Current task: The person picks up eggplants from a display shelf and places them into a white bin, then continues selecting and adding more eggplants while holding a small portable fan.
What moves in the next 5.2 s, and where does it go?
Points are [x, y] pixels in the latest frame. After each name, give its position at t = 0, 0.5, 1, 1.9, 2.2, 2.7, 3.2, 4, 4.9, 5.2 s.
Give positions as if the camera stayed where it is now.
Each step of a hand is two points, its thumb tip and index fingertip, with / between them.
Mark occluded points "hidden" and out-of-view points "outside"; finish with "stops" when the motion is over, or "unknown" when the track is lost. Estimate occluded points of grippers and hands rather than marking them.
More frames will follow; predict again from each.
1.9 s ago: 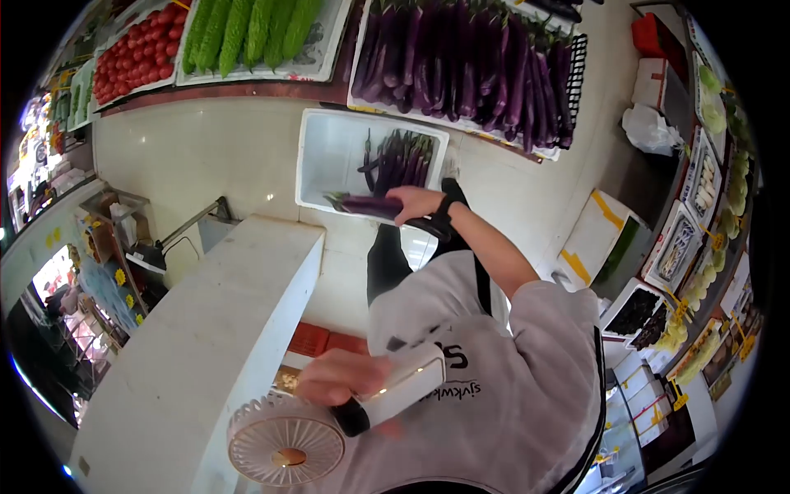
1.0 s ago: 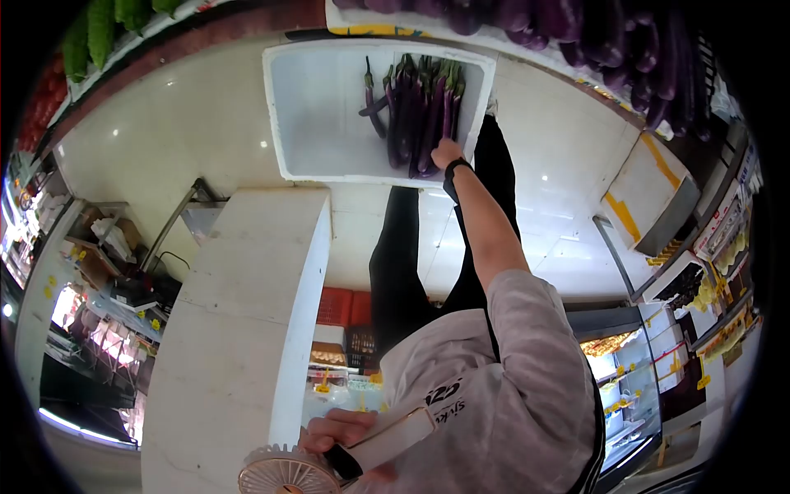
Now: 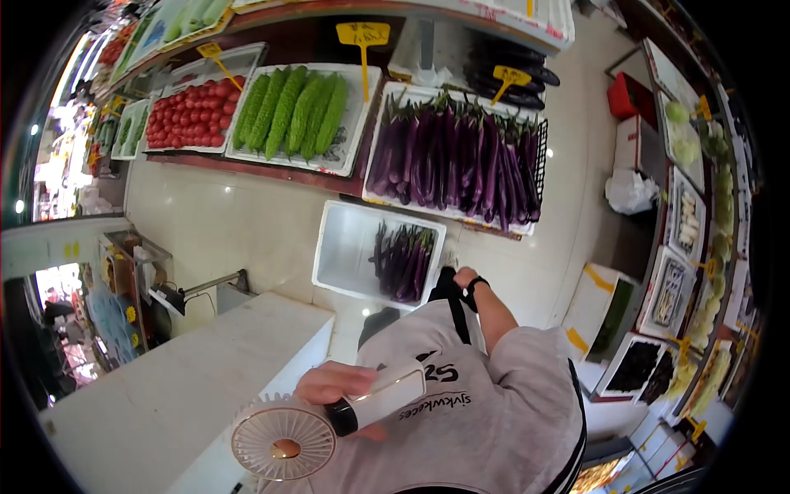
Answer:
white portable fan: [316, 426] [401, 493] outside [454, 483] [475, 474] [501, 459] [498, 457] [492, 454] [488, 451] [474, 454]
left hand: [389, 439]/[332, 386] [474, 470]/[420, 466] [437, 493]/outside [497, 470]/[492, 451] [512, 459]/[513, 433] [527, 445]/[540, 413] [524, 448]/[537, 411] [523, 447]/[531, 407] [522, 444]/[525, 404] [513, 445]/[508, 408]
right hand: [456, 277]/[458, 280] [428, 203]/[433, 205] [408, 185]/[423, 180] [526, 208]/[540, 203] [517, 209]/[531, 205] [539, 208]/[546, 218] [547, 194]/[551, 210] [540, 204]/[553, 191] [518, 193]/[528, 193] [492, 196]/[499, 198]

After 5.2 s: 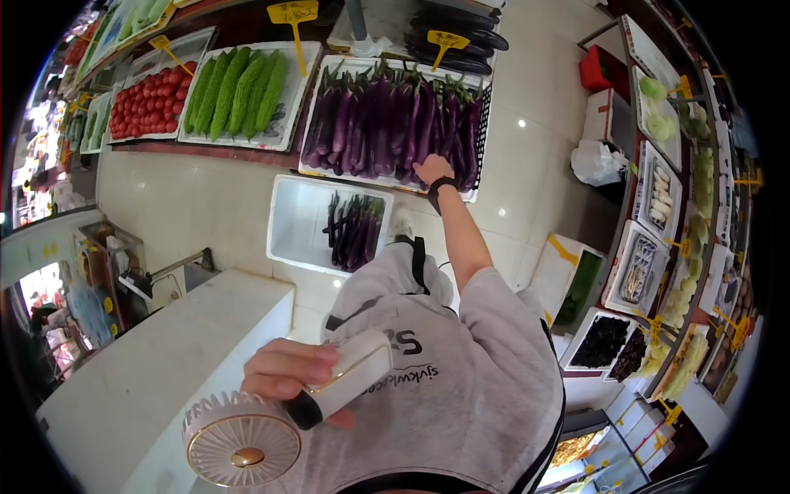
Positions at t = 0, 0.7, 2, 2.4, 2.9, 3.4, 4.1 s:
white portable fan: [280, 421] [254, 414] [246, 426] [242, 426] [239, 425] [240, 423] [227, 421]
left hand: [357, 426]/[291, 380] [336, 410]/[257, 373] [328, 418]/[242, 390] [322, 418]/[235, 390] [320, 423]/[231, 390] [321, 424]/[232, 387] [306, 414]/[217, 382]
right hand: [419, 162]/[429, 165] [387, 138]/[402, 149] [394, 136]/[387, 156] [393, 147]/[391, 173] [368, 157]/[375, 164] [373, 153]/[384, 153] [346, 150]/[361, 158]

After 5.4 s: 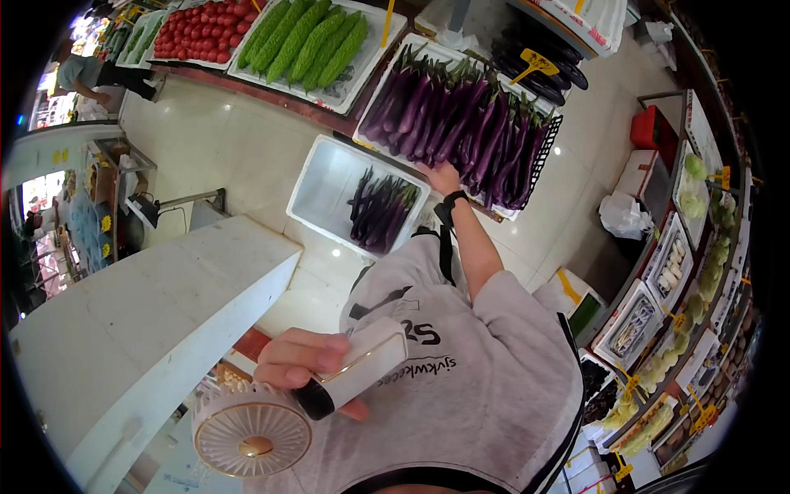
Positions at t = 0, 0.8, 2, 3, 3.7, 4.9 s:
white portable fan: [291, 410] [309, 420] [284, 411] [305, 414] [334, 433] [340, 431]
dark purple eggplant: hidden hidden [399, 98] [526, 150] [531, 164] [530, 160]
left hand: [375, 410]/[297, 371] [388, 415]/[315, 381] [365, 410]/[278, 369] [373, 424]/[326, 381] [387, 436]/[371, 404] [398, 433]/[376, 398]
right hand: [423, 164]/[436, 169] [413, 154]/[410, 162] [389, 111]/[391, 122] [508, 177]/[523, 180] [510, 191]/[529, 183] [494, 173]/[509, 178]

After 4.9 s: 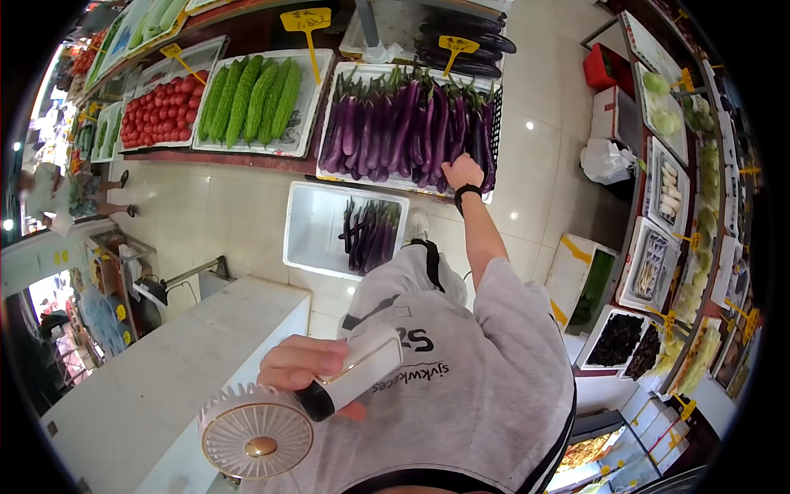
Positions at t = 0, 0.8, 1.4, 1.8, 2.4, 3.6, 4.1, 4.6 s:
long purple eggplant: [459, 128] [442, 120] [448, 119] [451, 119] [448, 118] stops
right hand: [448, 163]/[464, 162] [435, 152]/[447, 154] [436, 151]/[451, 155] [436, 153]/[450, 156] [425, 154]/[434, 149] [422, 147]/[432, 141] [413, 144]/[427, 148] [413, 143]/[424, 149]

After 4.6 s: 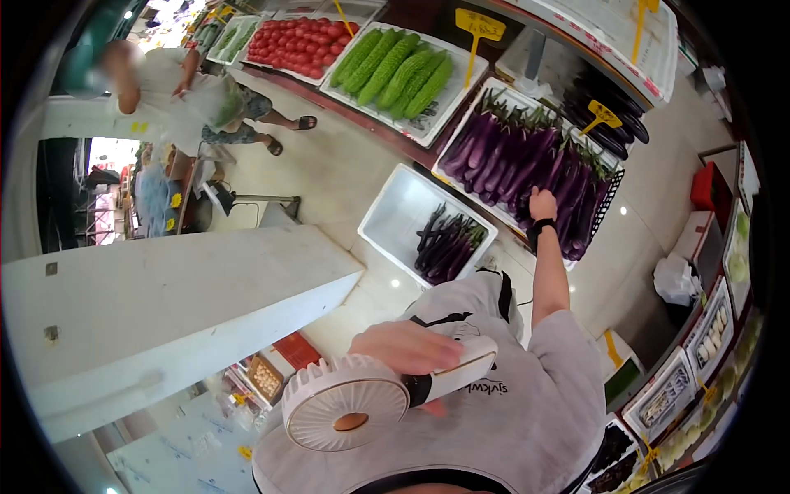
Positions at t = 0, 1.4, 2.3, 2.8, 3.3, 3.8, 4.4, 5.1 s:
white portable fan: [383, 395] [377, 386] [449, 396] [458, 466] [584, 369] [591, 312] [583, 326] [573, 315]
left hand: [441, 414]/[437, 362] [439, 411]/[414, 349] [502, 411]/[481, 359] [505, 461]/[486, 432] [621, 363]/[615, 297] [623, 329]/[608, 241] [619, 335]/[595, 257] [614, 327]/[582, 250]
right hand: [534, 186]/[540, 196] [503, 197]/[512, 201] [507, 203]/[520, 201] [518, 230]/[523, 229] [511, 180]/[511, 181] [501, 185]/[495, 172] [499, 164]/[496, 160] [496, 182]/[493, 174]

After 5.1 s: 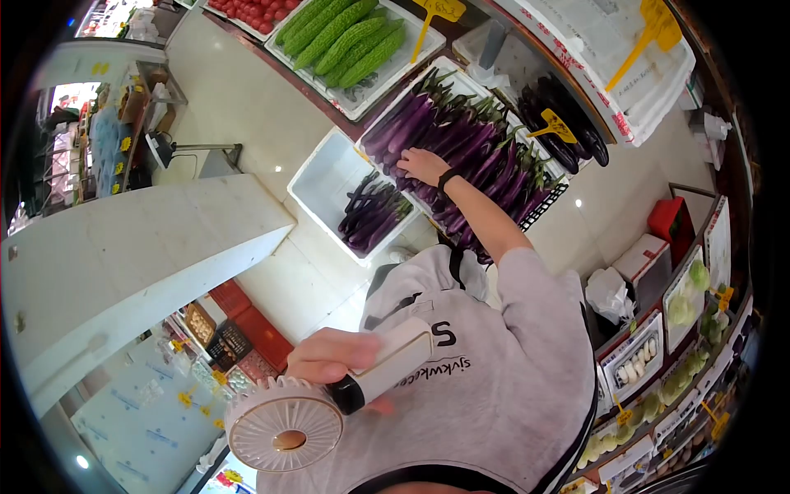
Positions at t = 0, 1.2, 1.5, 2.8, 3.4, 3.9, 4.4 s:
white portable fan: [322, 406] [221, 403] [225, 378] [220, 348] [218, 342] [220, 327] [221, 328]
left hand: [397, 413]/[336, 364] [287, 414]/[219, 377] [301, 387]/[225, 341] [296, 365]/[224, 308] [295, 353]/[220, 297] [295, 340]/[223, 281] [297, 340]/[223, 280]
right hand: [408, 176]/[406, 167] [391, 155]/[384, 149] [390, 145]/[387, 142] [402, 157]/[393, 153] [378, 147]/[373, 135] [382, 148]/[379, 141] [385, 151]/[381, 142]

